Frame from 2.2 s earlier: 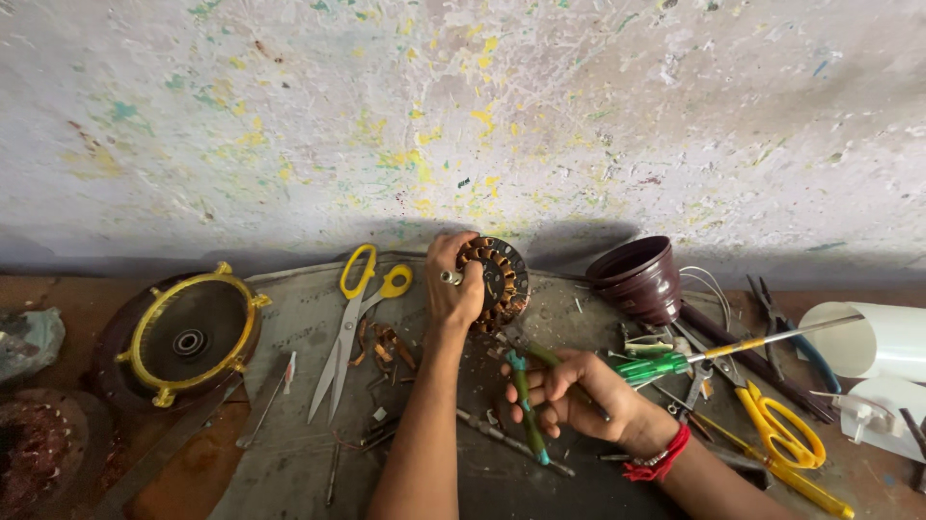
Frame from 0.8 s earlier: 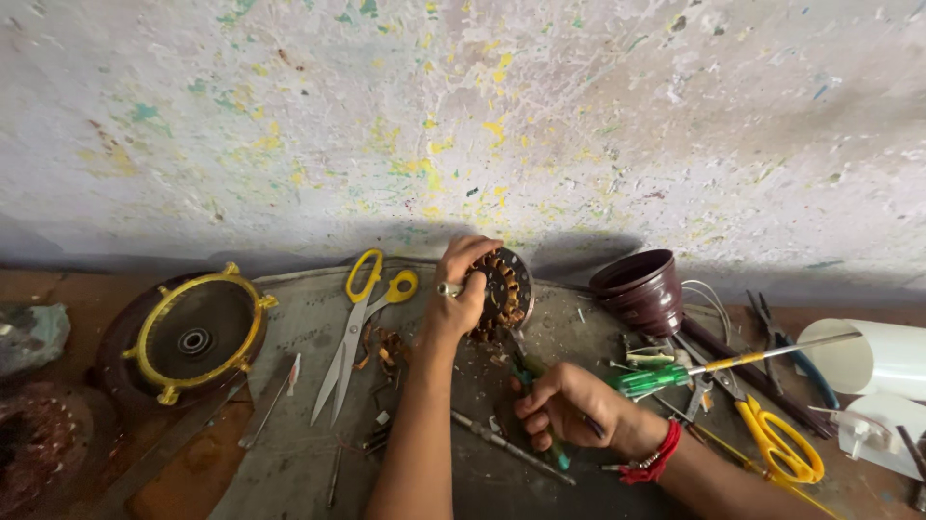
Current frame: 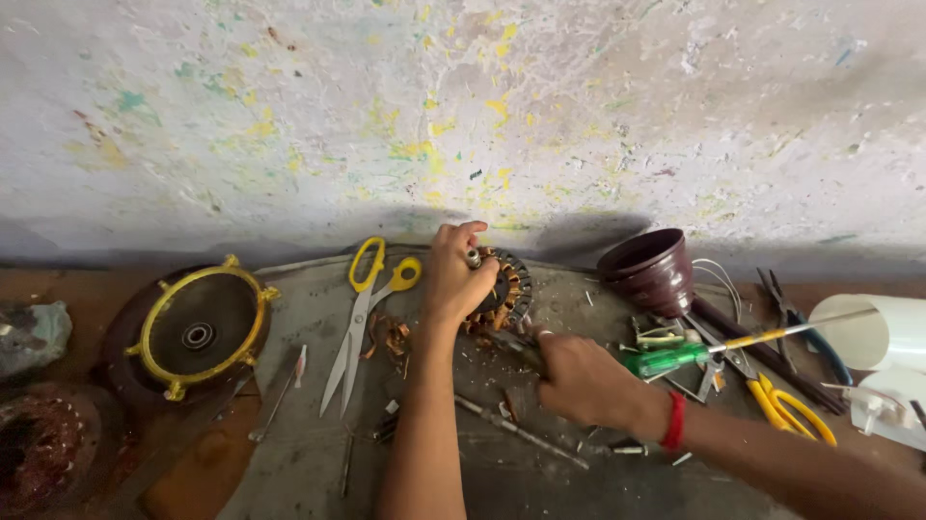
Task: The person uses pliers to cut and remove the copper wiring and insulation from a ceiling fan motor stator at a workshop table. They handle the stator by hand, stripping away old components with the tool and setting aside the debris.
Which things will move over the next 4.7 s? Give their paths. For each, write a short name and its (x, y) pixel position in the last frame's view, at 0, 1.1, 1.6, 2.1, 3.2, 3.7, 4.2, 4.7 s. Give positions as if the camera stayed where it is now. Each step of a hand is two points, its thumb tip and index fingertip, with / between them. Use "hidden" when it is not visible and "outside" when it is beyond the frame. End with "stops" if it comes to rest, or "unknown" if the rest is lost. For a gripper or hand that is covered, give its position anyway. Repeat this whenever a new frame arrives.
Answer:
green-handled cutting pliers: (532, 357) (546, 406) (535, 406) (537, 389) (553, 369) (582, 323) (563, 332) (567, 319)
small copper wire scrap: hidden (531, 339) (401, 330) hidden hidden hidden hidden hidden
left hand: (486, 263)/(482, 231) (515, 354)/(537, 330) (415, 315)/(417, 315) (407, 283)/(404, 285) (421, 275)/(392, 254) (499, 272)/(455, 244) (505, 273)/(462, 256) (498, 263)/(482, 265)
right hand: (545, 381)/(544, 358) (568, 444)/(514, 424) (562, 434)/(511, 417) (562, 416)/(513, 399) (584, 392)/(538, 335) (593, 370)/(565, 326) (584, 379)/(545, 333) (572, 365)/(551, 329)

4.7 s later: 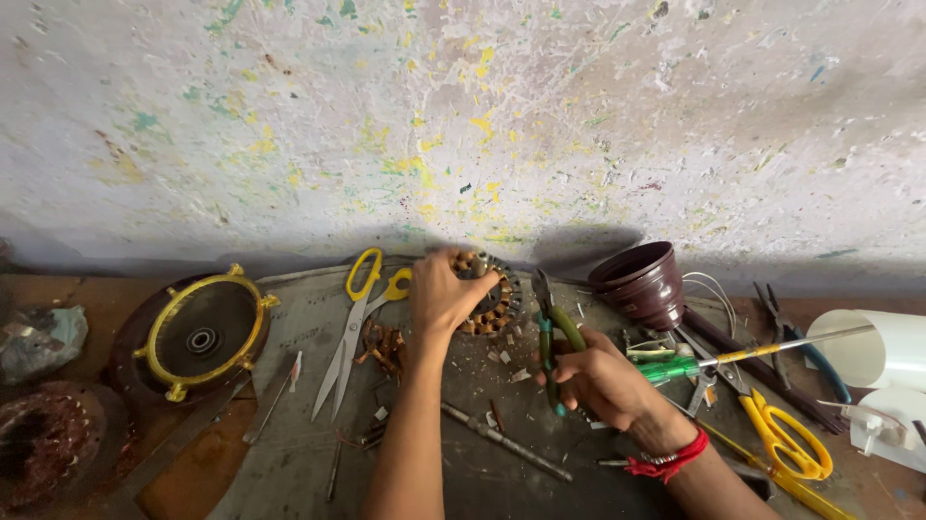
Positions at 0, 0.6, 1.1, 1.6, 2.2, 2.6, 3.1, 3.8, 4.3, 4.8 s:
green-handled cutting pliers: (554, 326) (529, 365) (527, 367) (525, 367) (515, 359) (525, 367) (524, 371) (521, 365) (520, 373) (511, 357)
left hand: (488, 272)/(473, 274) (477, 273)/(457, 244) (479, 275)/(458, 239) (459, 270)/(451, 241) (447, 269)/(446, 244) (448, 269)/(449, 245) (453, 273)/(453, 251) (450, 271)/(457, 242) stops
right hand: (558, 372)/(539, 337) (569, 394)/(516, 361) (553, 393)/(512, 368) (530, 392)/(519, 352) (527, 401)/(531, 346) (545, 395)/(507, 356) (543, 385)/(504, 364) (531, 392)/(500, 380) (538, 398)/(500, 381) (522, 390)/(518, 358)

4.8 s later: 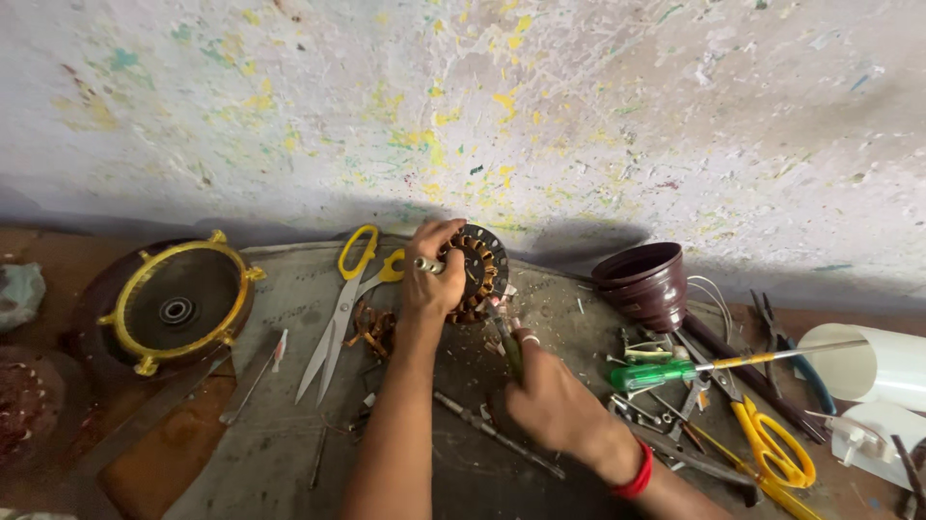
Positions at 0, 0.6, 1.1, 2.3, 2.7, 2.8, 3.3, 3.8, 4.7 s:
green-handled cutting pliers: (511, 350) (522, 352) (533, 348) (533, 350) (505, 365) (507, 358) (503, 352) (508, 364) (514, 362)
left hand: (450, 251)/(461, 225) (455, 254)/(464, 230) (455, 254)/(461, 227) (442, 241)/(437, 218) (439, 249)/(441, 224) (439, 242)/(439, 212) (439, 250)/(445, 222) (446, 254)/(469, 235) (441, 252)/(463, 230)
right hand: (521, 385)/(517, 350) (527, 373)/(493, 359) (555, 378)/(514, 341) (540, 388)/(514, 369) (541, 412)/(491, 359) (536, 403)/(489, 347) (526, 386)/(485, 346) (525, 393)/(475, 342) (525, 395)/(494, 355)

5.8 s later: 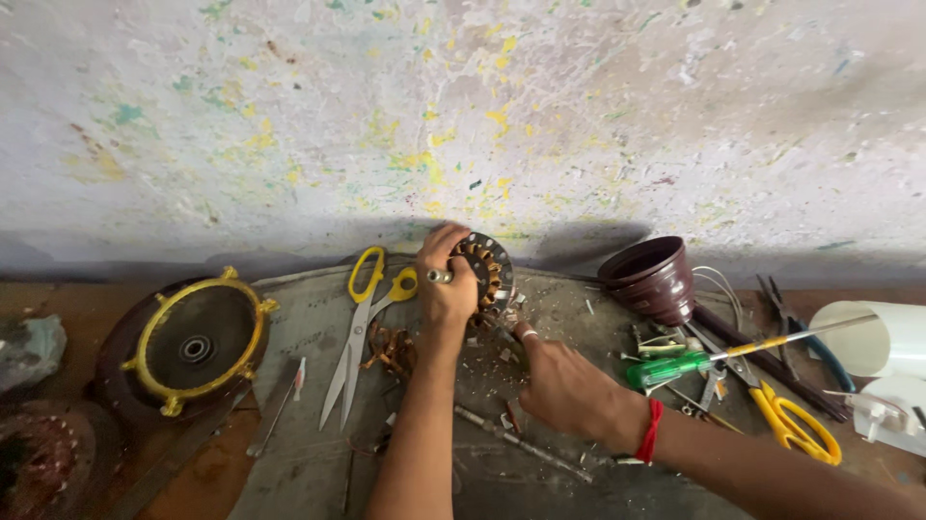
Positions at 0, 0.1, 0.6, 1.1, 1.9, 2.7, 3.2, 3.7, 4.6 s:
green-handled cutting pliers: (517, 348) (523, 352) (527, 353) (514, 342) (507, 345) (549, 320) (541, 326) (542, 330) (547, 315)
small copper wire scrap: hidden hidden hidden hidden hidden (533, 271) (513, 251) hidden hidden
left hand: (452, 260)/(463, 231) (458, 259)/(466, 234) (442, 260)/(456, 230) (443, 257)/(453, 228) (446, 256)/(452, 228) (487, 256)/(483, 230) (496, 253)/(499, 249) (410, 308)/(385, 273) (490, 255)/(430, 235)
right hand: (535, 386)/(524, 318) (539, 386)/(526, 336) (544, 366)/(494, 355) (527, 376)/(529, 348) (519, 376)/(521, 354) (557, 355)/(523, 313) (559, 363)/(518, 330) (559, 359)/(523, 331) (565, 351)/(532, 315)

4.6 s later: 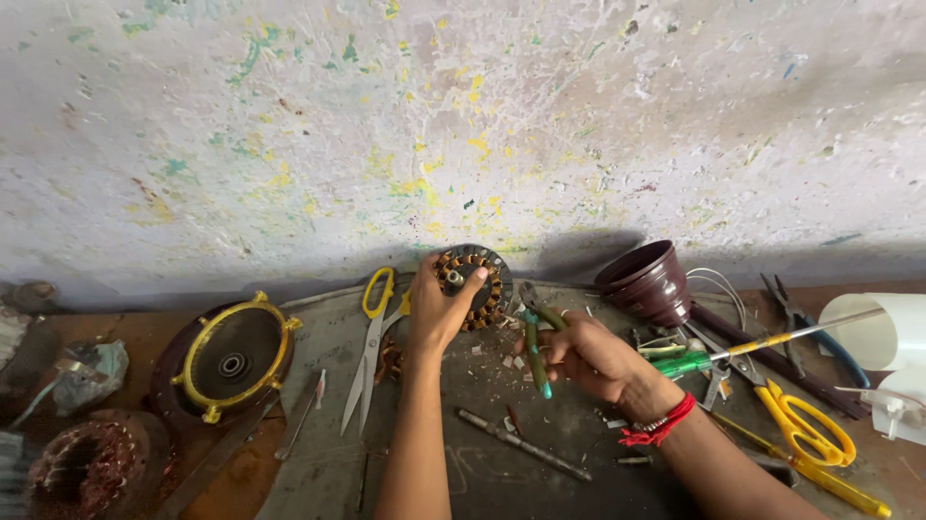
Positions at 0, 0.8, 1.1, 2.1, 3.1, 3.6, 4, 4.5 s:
green-handled cutting pliers: (538, 324) (537, 353) (535, 356) (533, 365) (522, 367) (516, 346) (525, 359) (526, 360)
left hand: (485, 271)/(435, 257) (475, 279)/(446, 254) (475, 278)/(445, 254) (475, 280)/(463, 256) (459, 275)/(454, 255) (453, 271)/(440, 254) (456, 279)/(446, 257) (461, 277)/(441, 255)
right hand: (554, 355)/(525, 324) (569, 378)/(526, 339) (564, 380)/(527, 344) (555, 385)/(521, 338) (535, 381)/(513, 333) (529, 378)/(519, 315) (537, 375)/(512, 321) (531, 382)/(518, 327)

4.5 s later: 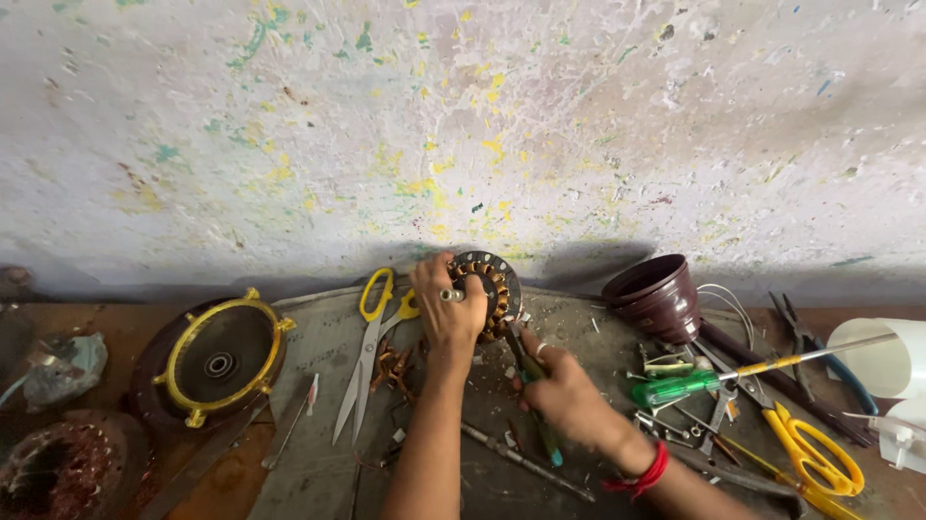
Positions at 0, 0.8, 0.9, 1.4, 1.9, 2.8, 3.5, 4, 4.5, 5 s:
ceiling fan stator with copper coils: (482, 295) (484, 299) (485, 299) (487, 301) (481, 301) (490, 303) (490, 308) (496, 307) (498, 307) (476, 296)
green-handled cutting pliers: (530, 370) (532, 375) (529, 374) (538, 377) (533, 379) (538, 371) (530, 374) (532, 373) (536, 375) (515, 385)
left hand: (464, 280)/(443, 255) (466, 283)/(458, 264) (464, 275)/(456, 258) (466, 282)/(459, 266) (461, 285)/(458, 265) (475, 280)/(462, 264) (477, 281)/(463, 267) (480, 282)/(472, 265) (488, 285)/(477, 268) (452, 280)/(450, 264)
right hand: (535, 393)/(521, 334) (542, 391)/(516, 353) (532, 388)/(520, 364) (545, 392)/(519, 343) (538, 398)/(512, 387) (547, 388)/(521, 380) (541, 394)/(525, 380) (537, 389)/(518, 384) (551, 395)/(525, 389) (542, 413)/(493, 372)

